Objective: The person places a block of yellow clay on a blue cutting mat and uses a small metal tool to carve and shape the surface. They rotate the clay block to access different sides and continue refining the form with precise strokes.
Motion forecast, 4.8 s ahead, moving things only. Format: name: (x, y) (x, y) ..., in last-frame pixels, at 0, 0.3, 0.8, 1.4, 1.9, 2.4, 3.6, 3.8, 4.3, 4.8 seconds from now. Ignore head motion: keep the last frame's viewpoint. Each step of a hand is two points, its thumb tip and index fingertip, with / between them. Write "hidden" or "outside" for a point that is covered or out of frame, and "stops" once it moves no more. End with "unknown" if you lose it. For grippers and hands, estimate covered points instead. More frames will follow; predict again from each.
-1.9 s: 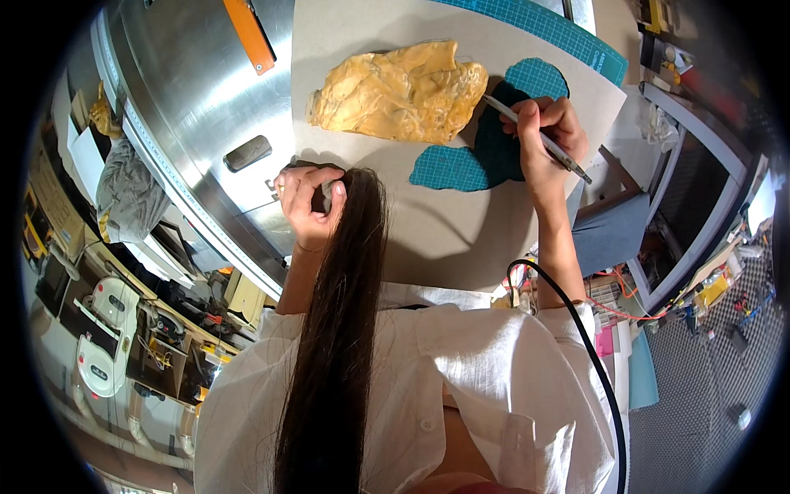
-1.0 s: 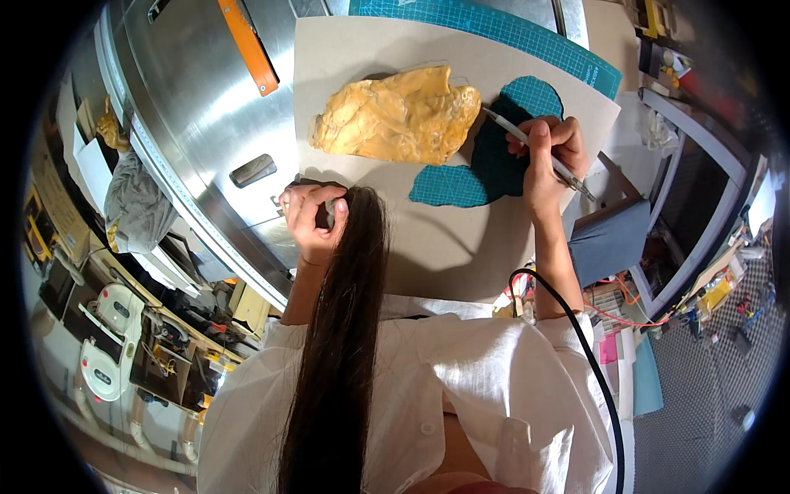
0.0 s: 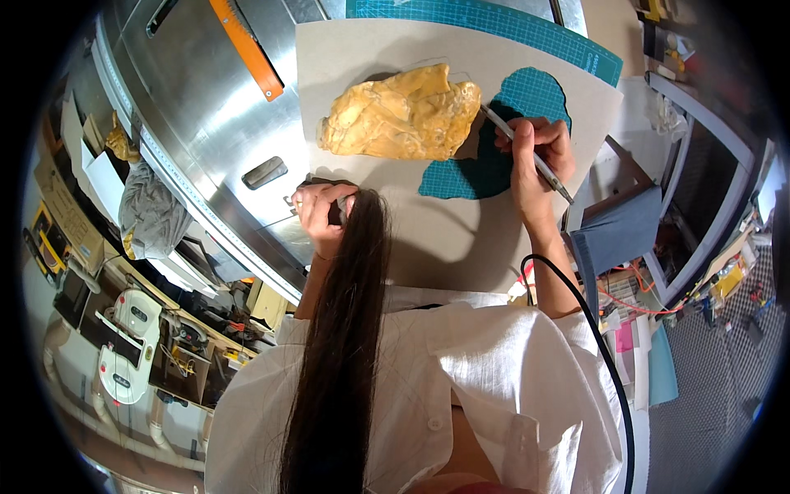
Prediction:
silver mechanical pencil: (527, 152) (526, 144) (525, 144) (527, 149) (527, 153) (526, 155) (516, 167) stops
right hand: (518, 122)/(527, 142) (514, 119)/(524, 131) (514, 117)/(523, 130) (515, 117)/(526, 137) (516, 120)/(525, 140) (516, 121)/(525, 142) (511, 138)/(517, 154) (509, 137)/(516, 152) stops

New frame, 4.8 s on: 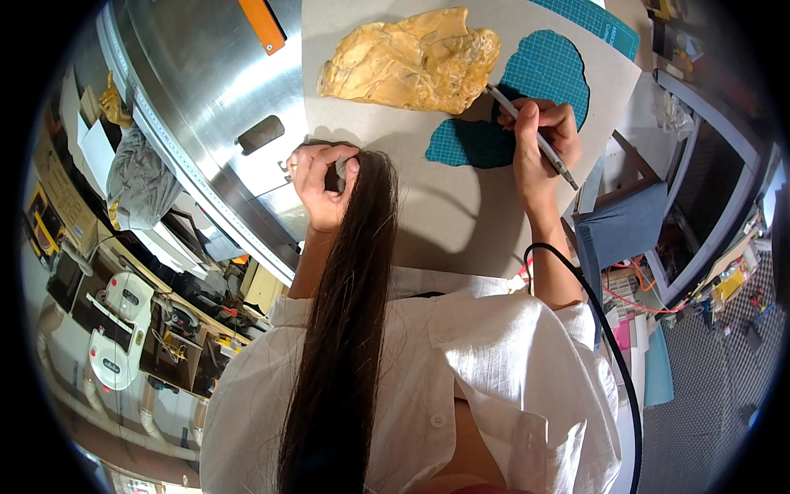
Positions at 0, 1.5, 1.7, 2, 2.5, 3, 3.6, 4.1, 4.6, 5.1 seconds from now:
silver mechanical pencil: (532, 136) (527, 141) (526, 141) (526, 141) (535, 141) (547, 133) (561, 127) (604, 92) (609, 39) outside
yellow clay block: (411, 63) (411, 63) (411, 63) (411, 63) (411, 63) (411, 63) (409, 65) (411, 62) (425, 77) (439, 87)
grey cardboard sheet with cutout: (463, 115) (463, 115) (463, 115) (463, 115) (463, 115) (468, 111) (471, 109) (486, 96) (503, 82) (515, 73)
right hand: (521, 101)/(532, 124) (514, 105)/(526, 126) (512, 105)/(524, 128) (510, 105)/(524, 127) (526, 112)/(532, 125) (526, 126)/(539, 95) (547, 118)/(554, 85) (593, 86)/(600, 54) (602, 32)/outside outside

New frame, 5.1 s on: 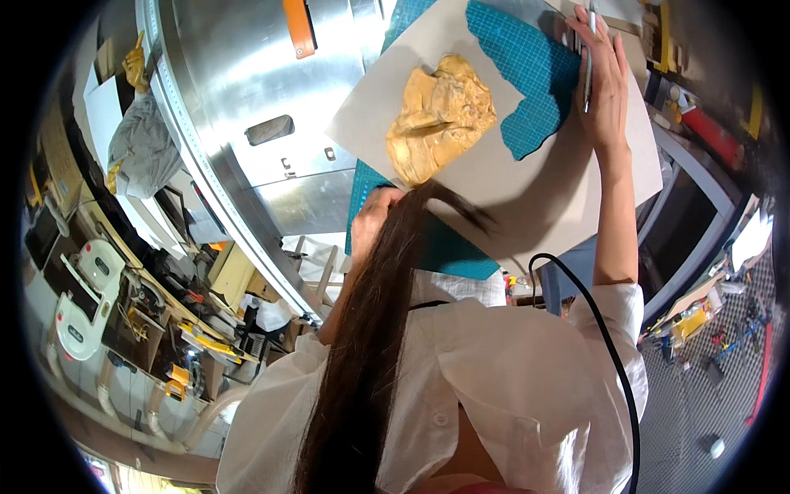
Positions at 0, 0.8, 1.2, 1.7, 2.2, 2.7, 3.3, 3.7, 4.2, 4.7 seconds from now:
silver mechanical pencil: (590, 59) (578, 129) (564, 103) (542, 89) (547, 92) (550, 94) stops
left hand: (418, 210)/(407, 197) (369, 158)/(338, 115) (377, 165)/(340, 128) stops
right hand: (590, 53)/(574, 21) (595, 123)/(575, 90) (555, 73)/(559, 95) (530, 62)/(550, 88) (531, 63)/(551, 88) (532, 67)/(555, 91) (535, 68)/(558, 93) stops

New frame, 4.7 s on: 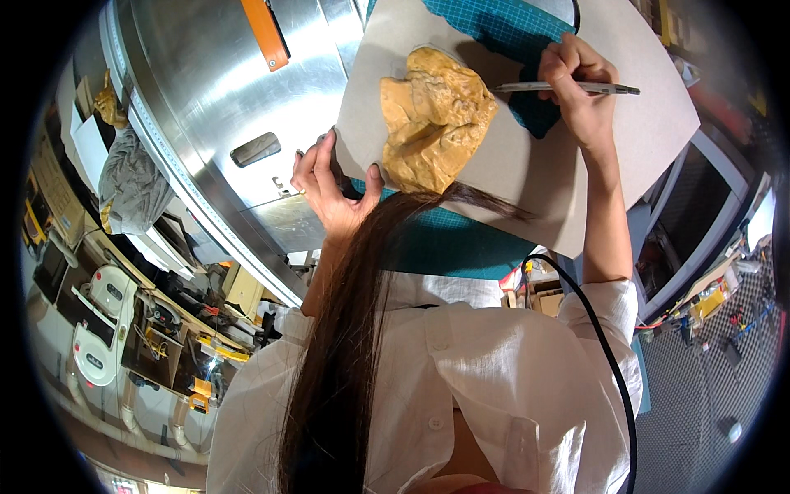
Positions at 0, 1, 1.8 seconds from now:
silver mechanical pencil: (564, 86) (578, 133) (550, 126)
grey cardboard sheet with cutout: (509, 100) (508, 88) (505, 84)
left hand: (376, 166)/(331, 136) (384, 176)/(338, 149) (381, 174)/(345, 158)
right hand: (548, 56)/(570, 82) (590, 112)/(572, 112) (535, 90)/(546, 116)

